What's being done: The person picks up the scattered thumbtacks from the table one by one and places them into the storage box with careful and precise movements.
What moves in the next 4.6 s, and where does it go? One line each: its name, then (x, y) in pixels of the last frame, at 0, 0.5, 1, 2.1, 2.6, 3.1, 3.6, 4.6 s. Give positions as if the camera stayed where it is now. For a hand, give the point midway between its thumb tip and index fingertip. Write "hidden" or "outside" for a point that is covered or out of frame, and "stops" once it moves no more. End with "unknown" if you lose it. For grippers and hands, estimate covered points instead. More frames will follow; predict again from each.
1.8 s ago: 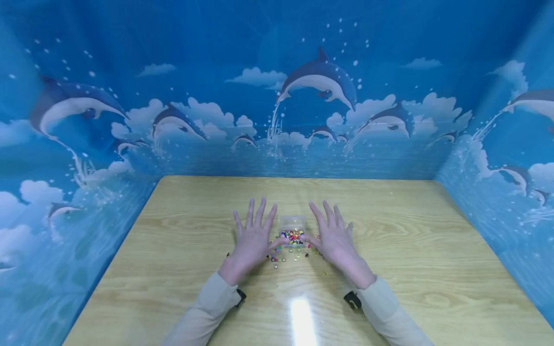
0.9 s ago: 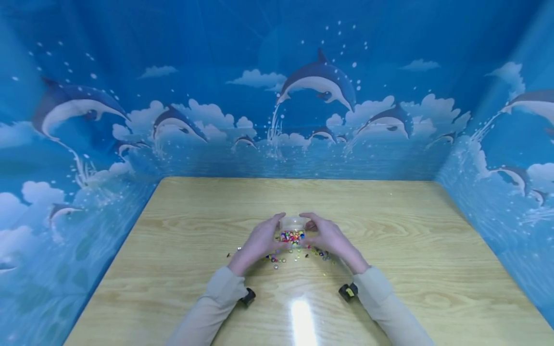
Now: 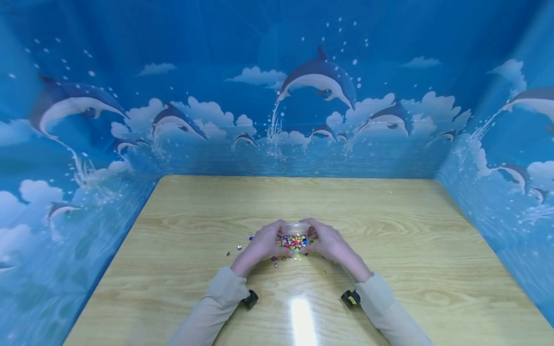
dark metallic thumbtack: hidden (353, 264) (353, 264) (355, 264) (332, 249) (307, 237) hidden hidden
right hand: (299, 237) (316, 221) (349, 241) (354, 267) (332, 251) (305, 241) (301, 232) (320, 248)

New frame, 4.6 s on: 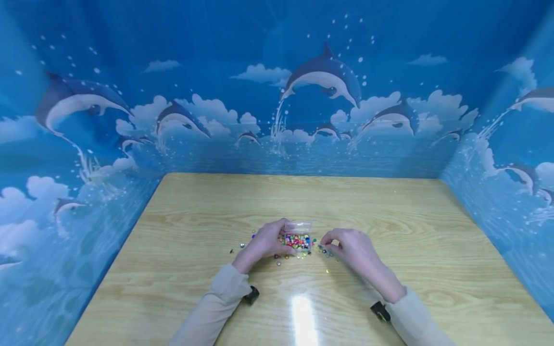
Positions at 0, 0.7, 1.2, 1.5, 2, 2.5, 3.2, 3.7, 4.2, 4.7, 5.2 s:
yellow thumbtack: (327, 271) (326, 269) (321, 252) (317, 243) (305, 232) hidden hidden hidden hidden hidden hidden
small round thumbtack: hidden hidden hidden hidden hidden hidden (356, 253) (354, 252) (352, 249) (327, 238) (306, 231)
right hand: (323, 247) (325, 269) (321, 257) (318, 246) (306, 234) (312, 235) (354, 243) (356, 253) (353, 249) (327, 239) (306, 233)

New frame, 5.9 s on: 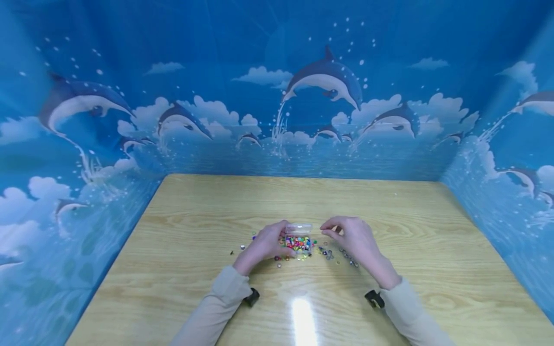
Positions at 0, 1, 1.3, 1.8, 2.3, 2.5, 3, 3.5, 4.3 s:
reddish thumbtack: (357, 265) (355, 264) (355, 262) (343, 251) (313, 238) (305, 233) hidden hidden hidden
right hand: (322, 232) (354, 265) (354, 262) (345, 252) (314, 242) (306, 237) (312, 237) (340, 244) (351, 260)

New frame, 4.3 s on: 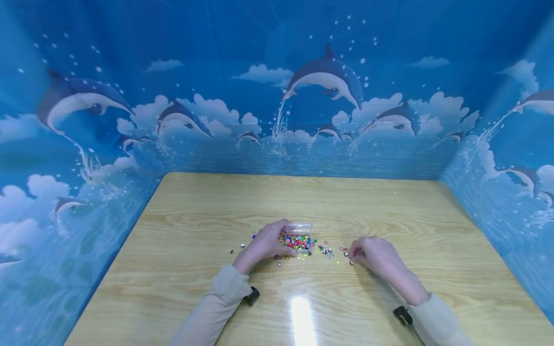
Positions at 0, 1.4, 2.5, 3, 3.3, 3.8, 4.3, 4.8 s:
small metallic thumbtack: (351, 257) (305, 232) hidden hidden hidden hidden hidden hidden
silver thumbtack: (351, 262) hidden (351, 261) (349, 258) (340, 255) (331, 249) (328, 248) (319, 238)
right hand: (351, 259) (307, 235) (349, 260) (350, 259) (343, 253) (332, 249) (329, 250) (320, 240)

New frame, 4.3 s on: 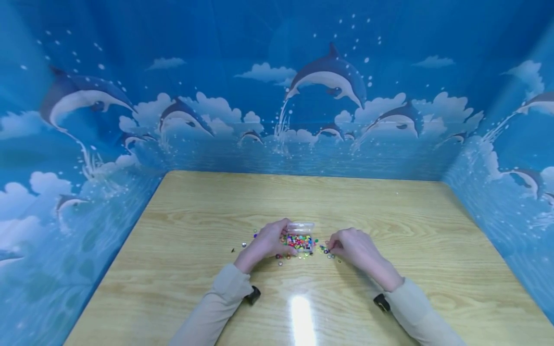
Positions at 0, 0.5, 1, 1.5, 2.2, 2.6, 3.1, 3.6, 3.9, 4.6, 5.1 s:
silver thumbtack: (329, 248) (320, 238) (306, 232) hidden hidden hidden hidden hidden hidden hidden hidden
pink thumbtack: hidden hidden hidden hidden (348, 249) (349, 246) (326, 240) (308, 234) hidden hidden hidden
right hand: (330, 250) (321, 241) (306, 234) (333, 230) (352, 254) (349, 249) (327, 242) (308, 238) (312, 238) (345, 245) (344, 250)

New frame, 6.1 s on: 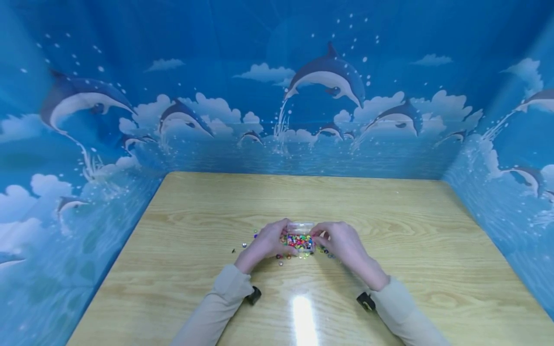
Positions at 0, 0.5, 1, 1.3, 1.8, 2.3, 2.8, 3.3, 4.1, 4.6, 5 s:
shiny metallic thumbtack: (348, 254) (348, 254) (348, 254) (348, 255) (344, 243) (319, 237) (304, 232) hidden hidden hidden hidden
silver thumbtack: (333, 255) (333, 255) (333, 255) (333, 255) (333, 255) (333, 255) (333, 255) (333, 255) (330, 254) (314, 236) (303, 231)
right hand: (312, 239) (317, 238) (345, 248) (348, 256) (343, 246) (318, 240) (308, 236) (323, 244) (328, 255) (315, 239) (303, 233)

